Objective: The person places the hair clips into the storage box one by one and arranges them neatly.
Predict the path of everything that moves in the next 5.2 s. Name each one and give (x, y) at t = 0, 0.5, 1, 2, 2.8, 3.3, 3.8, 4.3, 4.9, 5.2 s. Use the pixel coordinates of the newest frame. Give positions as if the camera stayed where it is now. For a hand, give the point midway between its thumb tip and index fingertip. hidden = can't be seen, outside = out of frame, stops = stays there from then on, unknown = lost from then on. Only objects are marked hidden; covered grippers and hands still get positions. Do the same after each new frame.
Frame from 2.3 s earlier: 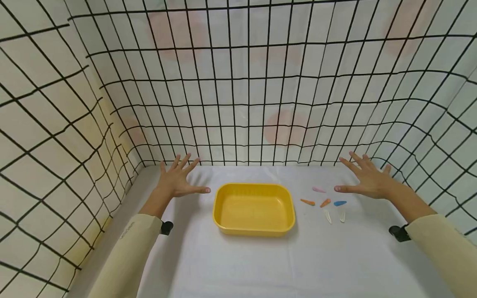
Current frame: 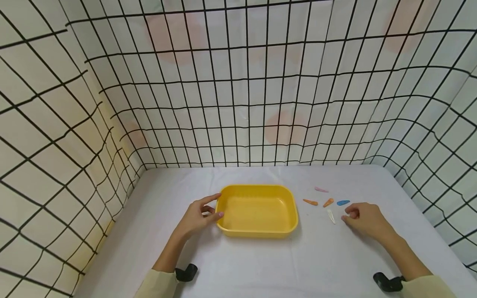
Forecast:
white hair clip: hidden hidden (331, 203) (258, 200) (231, 212) stops
right hand: (347, 215) (353, 217) (334, 202) (262, 199) (235, 211) (235, 213) (246, 204) (274, 194) (317, 197) (328, 208)

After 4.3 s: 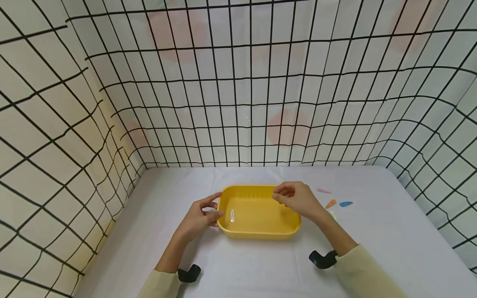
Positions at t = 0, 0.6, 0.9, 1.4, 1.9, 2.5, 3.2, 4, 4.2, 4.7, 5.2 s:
white hair clip: (333, 215) (333, 215) (332, 216) (330, 218) (330, 221) (329, 218) (328, 209) (293, 195) (279, 195) (250, 203) (238, 212)
right hand: (276, 195) (320, 198) (331, 209) (333, 214) (333, 220) (333, 219) (334, 212) (296, 191) (283, 193) (254, 202) (242, 211)

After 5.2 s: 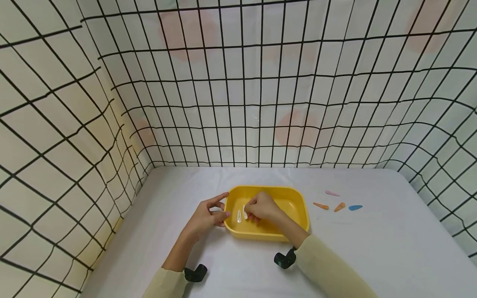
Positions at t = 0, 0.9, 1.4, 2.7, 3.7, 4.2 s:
right hand: (250, 212) (252, 213) (268, 202) (352, 197) (359, 208) (362, 209)

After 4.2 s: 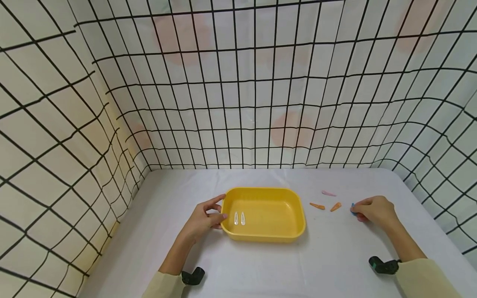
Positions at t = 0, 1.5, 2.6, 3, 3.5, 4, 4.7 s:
blue hair clip: (353, 209) (308, 197) (252, 214) (250, 217) stops
right hand: (358, 208) (311, 195) (255, 210) (253, 214) (254, 214) (261, 208) (294, 192)

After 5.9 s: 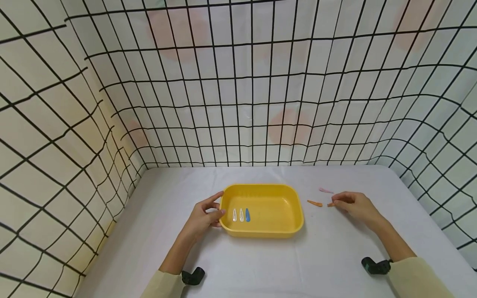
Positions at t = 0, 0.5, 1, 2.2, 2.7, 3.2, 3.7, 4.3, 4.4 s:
orange hair clip: (332, 204) (331, 203) (336, 201) (329, 196) (306, 192) (273, 201) (258, 210) (254, 215) (254, 215)
right hand: (334, 200) (332, 203) (338, 203) (332, 197) (309, 194) (276, 201) (262, 211) (258, 215) (258, 216)

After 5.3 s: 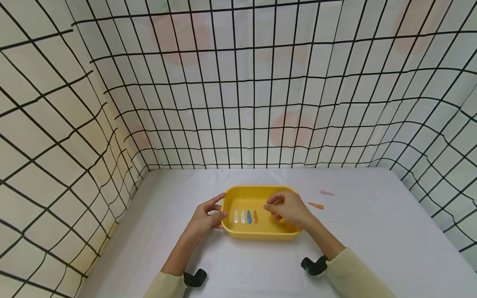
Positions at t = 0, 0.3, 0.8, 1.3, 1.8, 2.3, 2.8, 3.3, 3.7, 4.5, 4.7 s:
orange hair clip: (317, 205) (317, 205) (317, 205) (317, 205) (314, 203) (315, 203) (317, 202) (317, 202) (309, 198) (270, 206) (266, 210)
right hand: (269, 205) (280, 199) (305, 193) (319, 198) (317, 204) (317, 205) (320, 204) (320, 200) (311, 195) (274, 203) (269, 207)

